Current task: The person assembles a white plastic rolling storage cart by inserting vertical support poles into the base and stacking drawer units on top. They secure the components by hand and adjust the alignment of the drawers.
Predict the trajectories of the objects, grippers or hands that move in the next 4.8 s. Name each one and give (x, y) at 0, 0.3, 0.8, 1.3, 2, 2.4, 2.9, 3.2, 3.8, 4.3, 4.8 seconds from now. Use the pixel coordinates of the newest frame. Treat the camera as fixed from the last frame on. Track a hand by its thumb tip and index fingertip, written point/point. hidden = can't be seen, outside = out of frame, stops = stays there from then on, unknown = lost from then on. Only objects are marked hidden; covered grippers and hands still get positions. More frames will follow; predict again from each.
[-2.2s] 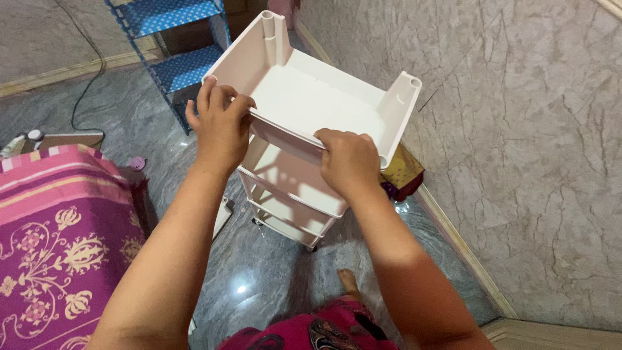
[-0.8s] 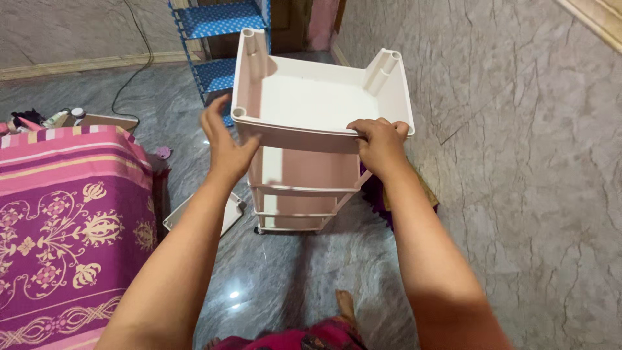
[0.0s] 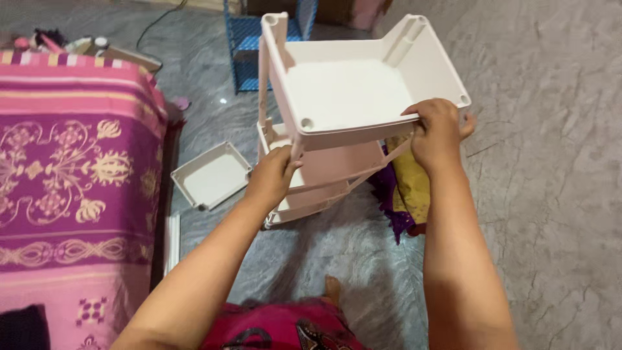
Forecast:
white plastic tray bin: (358, 86) (356, 87) (351, 81) (343, 73) (365, 83) (381, 93) (374, 91) (366, 89) (368, 101) (362, 95) (360, 89)
white rolling storage cart: (321, 177) (310, 184) (287, 160) (283, 153) (293, 164) (306, 183) (311, 195) (315, 200) (305, 207) (306, 203) (308, 186)
left hand: (300, 163)/(292, 158) (310, 176)/(301, 167) (321, 183)/(318, 171) (326, 178)/(325, 165) (336, 187)/(331, 172) (285, 123)/(279, 113) (289, 127)/(288, 118) (293, 145)/(289, 131) (299, 146)/(299, 144) (281, 133)/(277, 119) (296, 118)/(302, 127)
right hand: (415, 123)/(404, 118) (343, 100)/(340, 104) (311, 93)/(327, 131) (351, 64)/(341, 99) (327, 85)/(333, 96) (322, 126)/(326, 125) (344, 150)/(338, 137) (354, 157)/(345, 139) (322, 146)/(321, 142) (305, 143)/(313, 140) (324, 126)/(336, 152)

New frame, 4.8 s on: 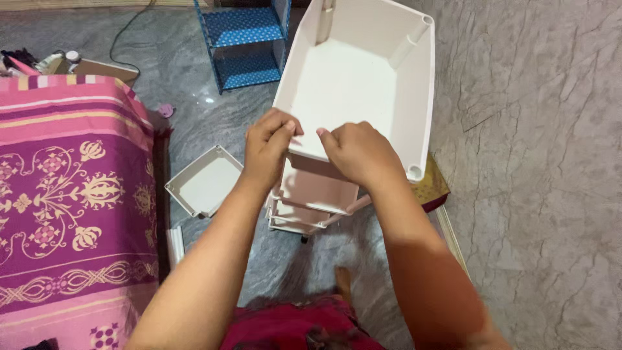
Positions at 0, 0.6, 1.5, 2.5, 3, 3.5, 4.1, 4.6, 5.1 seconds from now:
white plastic tray bin: (356, 87) (367, 83) (347, 90) (344, 91) (341, 82) (343, 110) (344, 130) (340, 131) (345, 126)
white rolling storage cart: (311, 197) (306, 201) (320, 207) (330, 208) (327, 209) (341, 222) hidden hidden hidden
left hand: (289, 126)/(297, 134) (316, 158)/(297, 125) (312, 167)/(290, 118) (381, 179)/(361, 176) (380, 177)/(360, 173) (387, 187)/(367, 186) (387, 88)/(385, 39) (374, 89)/(384, 41) (330, 50)/outside
right hand: (321, 131)/(336, 157) (344, 43)/(338, 110) (423, 89)/(424, 134) (431, 111)/(421, 151) (420, 110)/(413, 151) (454, 82)/(441, 123) (468, 8)/(456, 45) outside/(434, 35) outside

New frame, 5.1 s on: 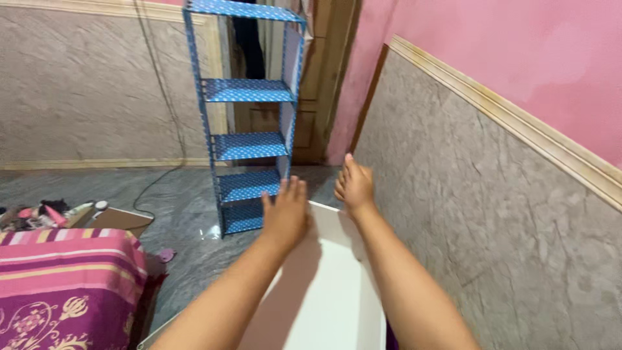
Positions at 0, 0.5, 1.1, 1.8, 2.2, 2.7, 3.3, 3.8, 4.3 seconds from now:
white plastic tray bin: (321, 287) (311, 264) (320, 299) (322, 308) stops
left hand: (305, 217)/(301, 180) (292, 209)/(288, 209) (283, 215)/(275, 201) (213, 275)/(218, 248) (129, 349)/(131, 306) outside outside outside outside
right hand: (349, 157)/(352, 179) (309, 154)/(312, 176) (293, 178)/(300, 197) (211, 273)/(217, 250) outside/(150, 308) outside outside outside outside

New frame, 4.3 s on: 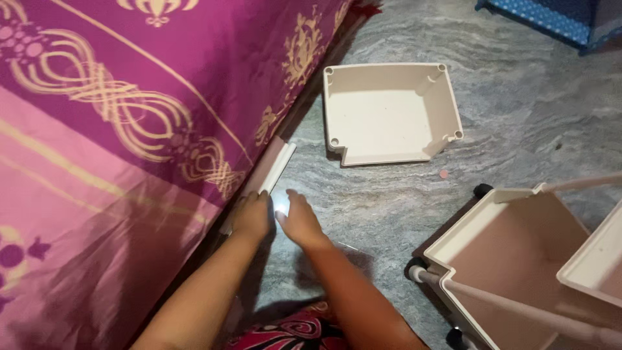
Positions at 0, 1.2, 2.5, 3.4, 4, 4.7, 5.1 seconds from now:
white support pole: hidden (314, 199) (338, 210) hidden hidden hidden hidden
left hand: (264, 212)/(263, 204) (279, 196)/(266, 172) (319, 229)/(318, 211) unknown
right hand: (278, 213)/(289, 191) (307, 198)/(308, 201) (326, 205)/(325, 214) unknown

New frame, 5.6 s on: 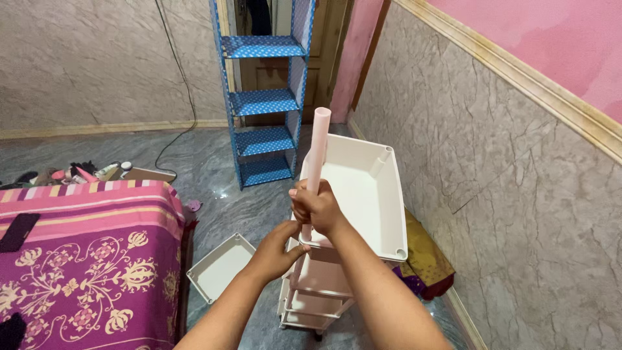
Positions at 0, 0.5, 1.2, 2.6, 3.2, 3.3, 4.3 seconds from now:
white plastic tray bin: (356, 199) (355, 201) (349, 200) (348, 196) (352, 191) (351, 192) (341, 193)
white support pole: (314, 175) (325, 190) (315, 193) (322, 193) (319, 191) (321, 194) (315, 187)
left hand: (309, 249)/(304, 230) (311, 256)/(310, 233) (307, 259)/(308, 234) (309, 262)/(307, 235) (309, 260)/(307, 236) (306, 258)/(308, 234) (305, 250)/(302, 230)
right hand: (293, 193)/(311, 207) (304, 214)/(313, 225) (294, 217)/(309, 227) (297, 217)/(307, 225) (296, 192)/(302, 216) (304, 188)/(300, 206) (288, 195)/(301, 217)

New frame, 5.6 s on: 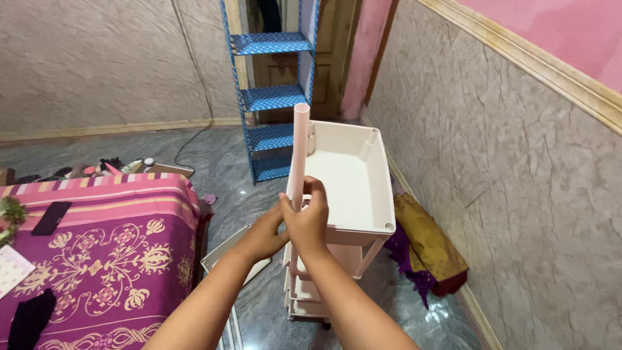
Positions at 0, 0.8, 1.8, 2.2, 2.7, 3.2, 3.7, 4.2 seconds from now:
white rolling storage cart: (326, 272) (341, 250) stops
white support pole: (296, 170) (310, 179) (310, 179) hidden hidden hidden hidden hidden
left hand: (296, 231)/(299, 203) (257, 242)/(254, 215) (204, 324)/(187, 297) (208, 336)/(195, 315) (247, 346)/(238, 329) (257, 333)/(250, 322) stops
right hand: (283, 195)/(300, 183) (259, 235)/(264, 214) (212, 308)/(213, 279) (222, 317)/(223, 294) (253, 332)/(252, 315) (260, 326)/(259, 311) (260, 335)/(263, 323) (257, 334)/(261, 324)

